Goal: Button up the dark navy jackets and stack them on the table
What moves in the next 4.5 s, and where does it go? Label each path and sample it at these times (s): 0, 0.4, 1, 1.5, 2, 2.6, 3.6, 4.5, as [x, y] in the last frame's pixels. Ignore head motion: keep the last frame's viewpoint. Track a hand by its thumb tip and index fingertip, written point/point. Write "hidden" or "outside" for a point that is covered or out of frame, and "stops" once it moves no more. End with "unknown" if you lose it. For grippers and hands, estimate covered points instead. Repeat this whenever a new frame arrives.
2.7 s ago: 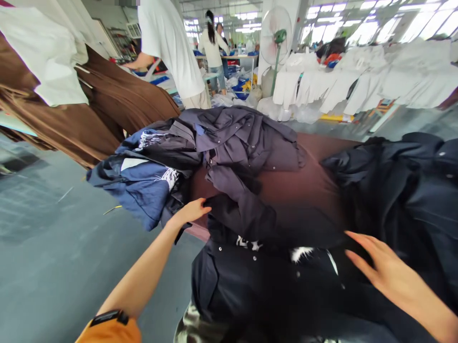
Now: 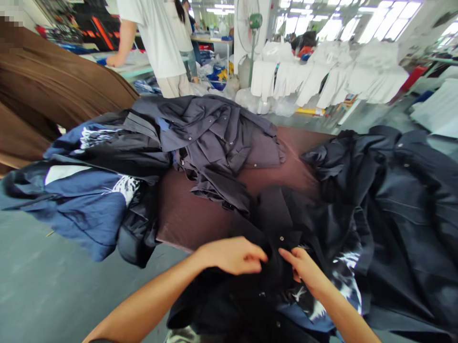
dark navy jacket with leopard-print lining: [286, 267] [304, 207] [273, 186] [263, 184] [269, 190] [282, 203] [307, 231] [294, 222]
left hand: [258, 268]/[266, 266] [220, 186]/[223, 183] [200, 195]/[202, 195] [197, 195]/[198, 194] [199, 257]/[218, 243] [254, 245]/[251, 248] [262, 312]/[271, 311] [250, 310]/[250, 307]

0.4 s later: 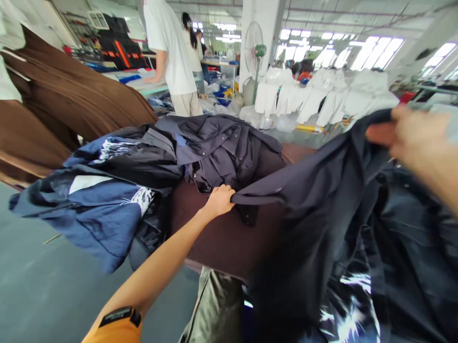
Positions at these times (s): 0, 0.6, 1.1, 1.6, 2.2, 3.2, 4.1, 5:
dark navy jacket with leopard-print lining: [315, 224] [284, 202] [273, 199] [280, 206] [297, 220] [323, 249] [309, 239] [306, 233]
left hand: [232, 200]/[234, 196] [214, 208]/[214, 207] [209, 208]/[210, 206] [211, 271]/[229, 257] [272, 261]/[267, 264] [281, 332]/[290, 331] [269, 330]/[269, 326] [261, 310]/[264, 315]

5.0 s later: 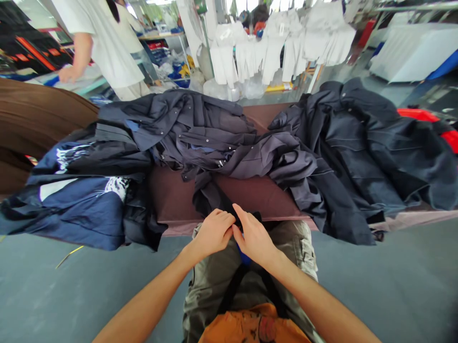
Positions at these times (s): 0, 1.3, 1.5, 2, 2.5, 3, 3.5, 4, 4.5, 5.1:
left hand: [230, 226]/[234, 229] [236, 220]/[237, 223] [236, 221]/[239, 222] [238, 222]/[242, 222] [240, 220]/[240, 221] [239, 221]/[241, 222] [239, 219]/[236, 226] [238, 215]/[236, 221] [243, 210]/[242, 209] [236, 200]/[238, 202]
right hand: [235, 226]/[232, 204] [235, 218]/[229, 205] [236, 219]/[230, 207] [235, 220]/[230, 207] [236, 218]/[231, 206] [234, 219]/[230, 206] [237, 214]/[230, 204] [237, 210]/[233, 202] [245, 214]/[241, 214] [240, 216]/[243, 222]

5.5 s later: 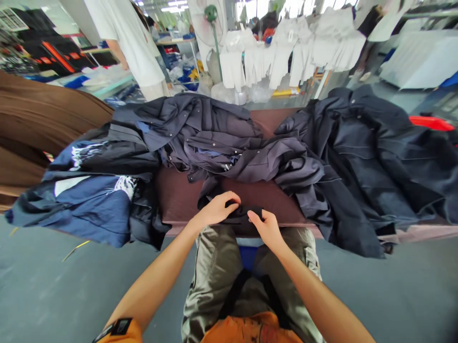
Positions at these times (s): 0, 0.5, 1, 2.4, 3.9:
left hand: [239, 203]/[240, 205] [252, 222]/[250, 222] [252, 217]/[248, 221] [230, 189]/[231, 190] [269, 190]/[272, 196]
right hand: [248, 211]/[251, 222] [261, 205]/[264, 221] [260, 212]/[266, 228] [247, 203]/[249, 208] unknown

